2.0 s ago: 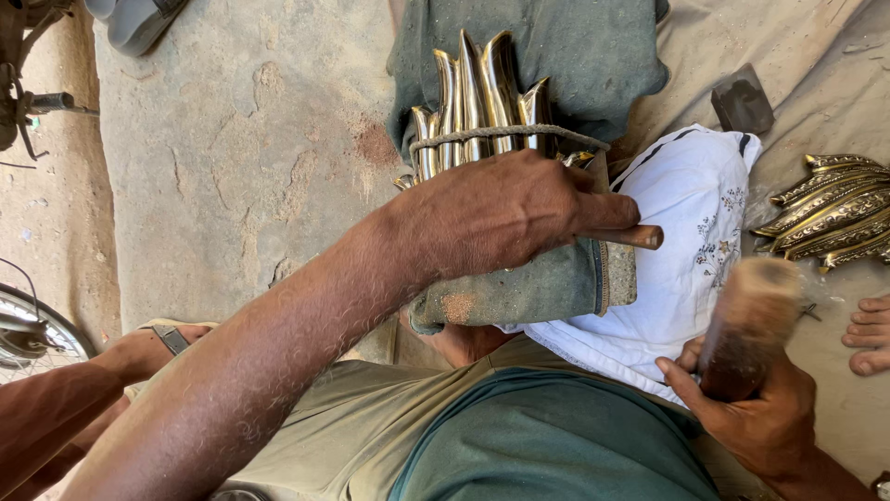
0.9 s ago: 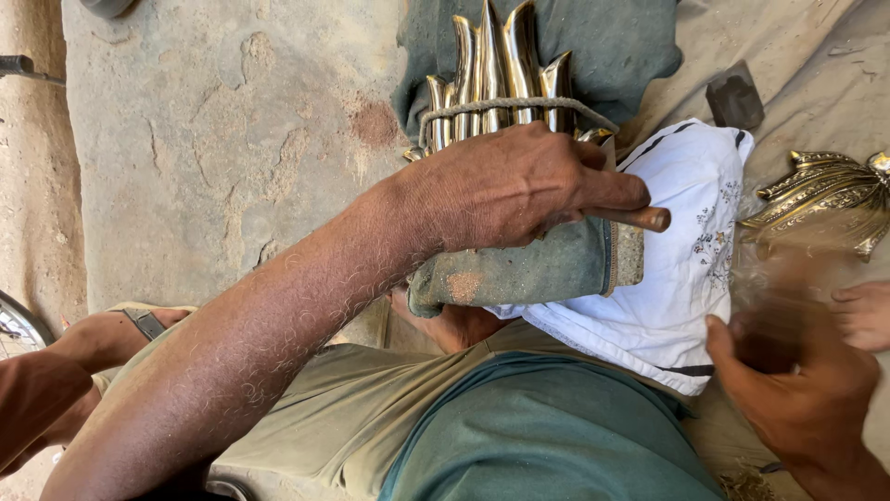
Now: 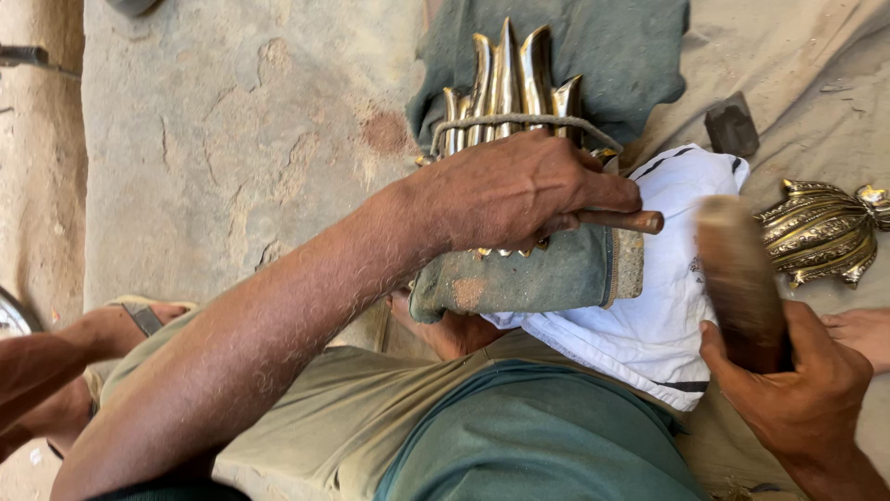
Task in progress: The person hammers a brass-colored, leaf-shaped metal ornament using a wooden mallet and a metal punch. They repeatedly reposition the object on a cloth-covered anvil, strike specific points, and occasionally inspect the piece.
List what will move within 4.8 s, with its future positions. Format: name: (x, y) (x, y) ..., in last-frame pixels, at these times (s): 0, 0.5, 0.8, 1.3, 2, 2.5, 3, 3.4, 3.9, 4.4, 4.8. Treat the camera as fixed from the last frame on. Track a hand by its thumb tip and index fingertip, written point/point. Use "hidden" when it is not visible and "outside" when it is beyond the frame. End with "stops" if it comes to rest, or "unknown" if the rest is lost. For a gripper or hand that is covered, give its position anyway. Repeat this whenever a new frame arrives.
wooden mallet: (743, 289) (810, 287) (734, 282) (822, 277) (818, 272) (815, 232) (883, 218) (838, 211) outside (788, 208) outside
metal punch: (620, 220) (620, 211) (613, 219) (609, 211) (601, 204) (589, 204) (592, 191) (575, 193) (568, 190) (542, 190) (536, 181)
left hand: (569, 215)/(645, 196) (574, 216)/(663, 199) (569, 216)/(641, 195) (565, 212)/(643, 185) (554, 216)/(627, 171) (555, 214)/(609, 176) (541, 205)/(595, 159) (539, 207)/(585, 165) (540, 213)/(578, 161) (528, 211)/(551, 167) (519, 208)/(545, 158)
right hand: (708, 342)/(747, 331) (705, 324)/(748, 324) (712, 341)/(750, 321) (732, 312)/(774, 290) (742, 324)/(780, 299) (761, 311)/(803, 278) (802, 310)/(819, 283) (815, 308)/(814, 269) (838, 302)/(844, 259) (852, 272)/(863, 217) (869, 259)/(863, 198)

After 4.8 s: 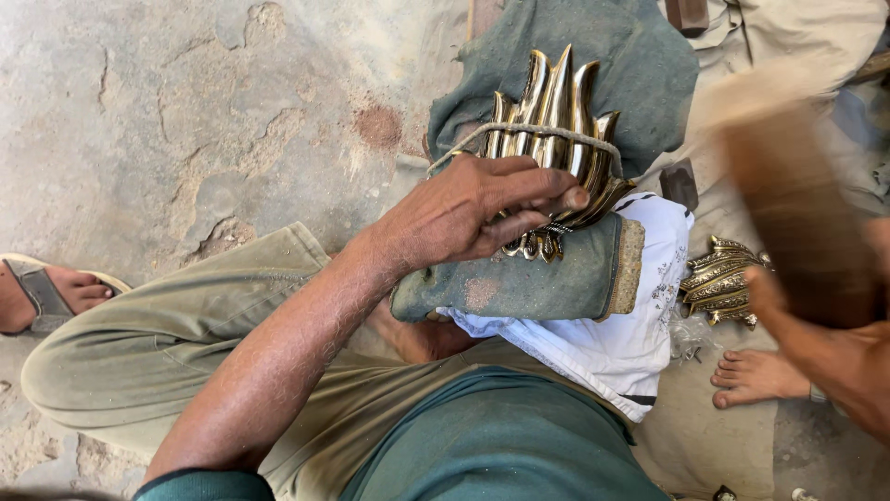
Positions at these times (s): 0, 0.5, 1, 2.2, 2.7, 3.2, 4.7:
wooden mallet: (800, 216) (711, 219) (662, 220) (644, 209) (751, 123) (632, 193) (548, 230)
metal punch: (562, 203) (540, 200) hidden hidden (448, 166) hidden hidden
left hand: (541, 225)/(575, 185) (533, 222)/(553, 185) (522, 221)/(540, 192) (512, 220)/(518, 199) (470, 194)/(453, 154) (488, 219)/(466, 181) (478, 229)/(475, 209)
right hand: (769, 302)/(767, 258) (746, 285)/(761, 238) (730, 276)/(735, 219) (706, 259)/(718, 206) (717, 239)/(750, 217) (793, 185)/(756, 145) (698, 184)/(699, 180)

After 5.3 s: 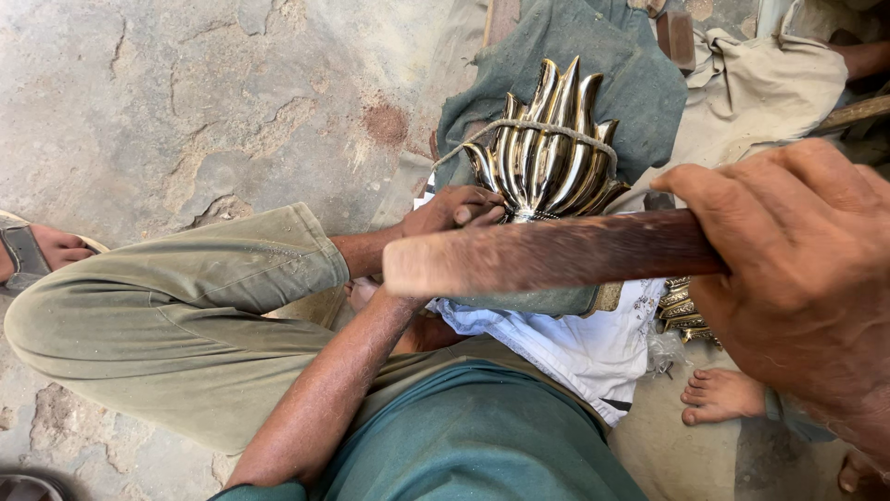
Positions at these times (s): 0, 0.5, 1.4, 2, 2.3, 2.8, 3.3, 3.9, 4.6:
wooden mallet: (584, 252) (581, 259) (607, 352) hidden hidden hidden hidden hidden hidden
metal punch: (470, 213) (473, 224) (464, 147) (525, 295) (530, 331) (518, 330) (520, 320) (493, 238) (522, 253)
smooth brass leaf-shaped ornament: (545, 156) (545, 156) (545, 156) (545, 156) (545, 156) (580, 164) (563, 181) (564, 187) (580, 170)
thin rope loop: (545, 128) (545, 128) (566, 141) (583, 251) (583, 265) (582, 259) (578, 259) (626, 134) (626, 134)
left hand: (485, 230)/(490, 202) (483, 219)/(481, 216) (475, 141)/(484, 123) (523, 293)/(518, 276) (525, 323)/(519, 301) (510, 322)/(525, 280) (509, 307)/(523, 275) (514, 243)/(500, 177) (564, 247)/(540, 180)
right hand: (683, 225)/(672, 170) (672, 217)/(667, 183) (632, 294)/(639, 263) (618, 210)/(620, 195) (637, 185)/(629, 159) (665, 35)/(675, 54) (692, 63)/(692, 58) (607, 202)/(611, 179) (616, 146)/(598, 126)

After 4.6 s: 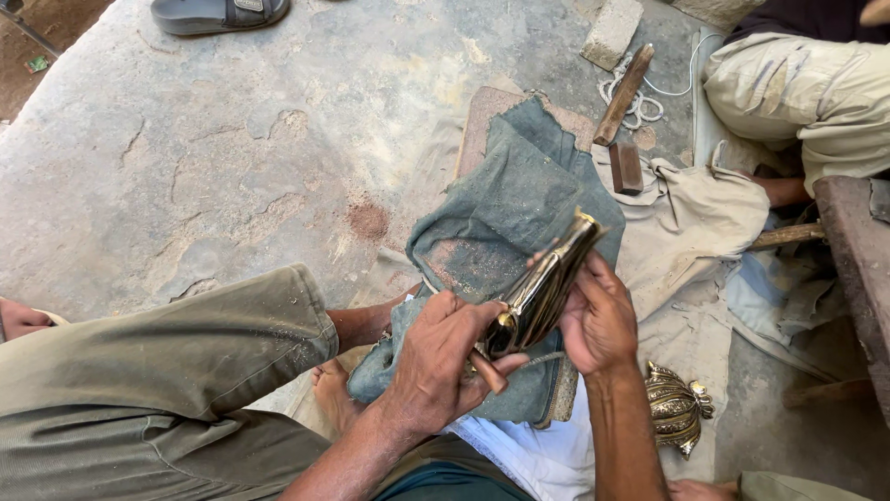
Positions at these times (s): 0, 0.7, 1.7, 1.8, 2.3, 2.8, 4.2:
wooden mallet: hidden hidden hidden hidden (643, 378) (690, 447) (653, 468)
metal punch: (487, 370) hidden (510, 288) (535, 295) (587, 348) (589, 370) (578, 376)
smooth brass leaf-shaped ornament: (542, 289) (531, 271) stops
left hand: (527, 365)/(503, 303) (461, 286)/(454, 273) (485, 299)/(509, 287) (525, 323)/(542, 300) (555, 355)/(599, 332) (573, 362)/(595, 358) (572, 368)/(580, 360)
right hand: (577, 264)/(561, 246) (566, 298)/(567, 279) (542, 314)/(532, 311) (524, 317)/(519, 310) (593, 393)/(601, 375) (608, 476)/(633, 458) (602, 480)/(636, 486)

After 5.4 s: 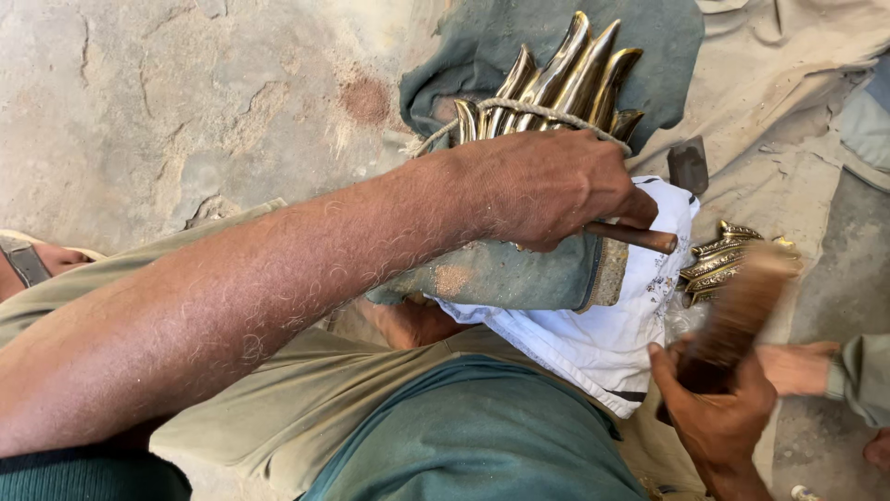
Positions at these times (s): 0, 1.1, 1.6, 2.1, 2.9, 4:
wooden mallet: (729, 327) (748, 321) (736, 293) (799, 324) (810, 314) (765, 262)
metal punch: (631, 235) (642, 233) (633, 219) (635, 216) (628, 205) (628, 196)
left hand: (623, 219)/(662, 211) (586, 222)/(631, 221) (571, 225)/(652, 203) (581, 215)/(649, 199) (575, 211)/(654, 185) (573, 206)/(644, 165)
right hand: (657, 354)/(688, 347) (672, 344)/(701, 343) (666, 342)/(701, 337) (677, 330)/(707, 331) (701, 327)/(729, 321) (729, 328)/(774, 309)

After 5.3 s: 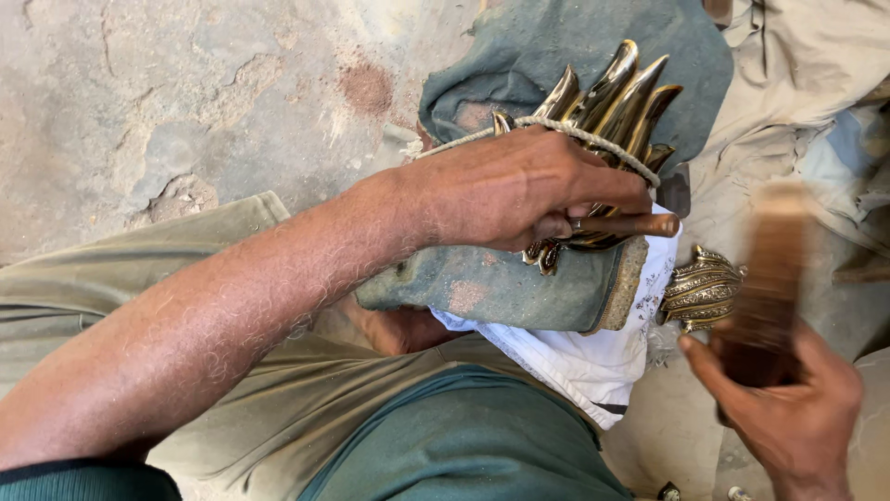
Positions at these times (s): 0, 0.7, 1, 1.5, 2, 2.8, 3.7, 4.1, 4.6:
wooden mallet: (768, 292) (835, 302) (743, 258) (816, 261) (752, 257) (853, 313) (866, 310) (756, 181) (634, 302)
metal punch: (629, 225) (625, 219) (624, 214) (622, 218) (605, 212) (601, 203) (560, 170) (541, 183) (413, 326)
left hand: (572, 228)/(648, 203) (568, 238)/(634, 202) (565, 229)/(631, 203) (562, 229)/(633, 201) (565, 226)/(607, 195) (549, 223)/(606, 182) (539, 207)/(580, 152) (526, 216)/(554, 163) (406, 331)/(401, 324)
right hand: (709, 355)/(737, 344) (738, 313)/(778, 299) (743, 313)/(765, 282) (764, 308)/(798, 282) (799, 288)/(812, 276) (801, 270)/(835, 259) (864, 259)/(879, 275) (828, 250)/(843, 227) (599, 365)/(608, 340)

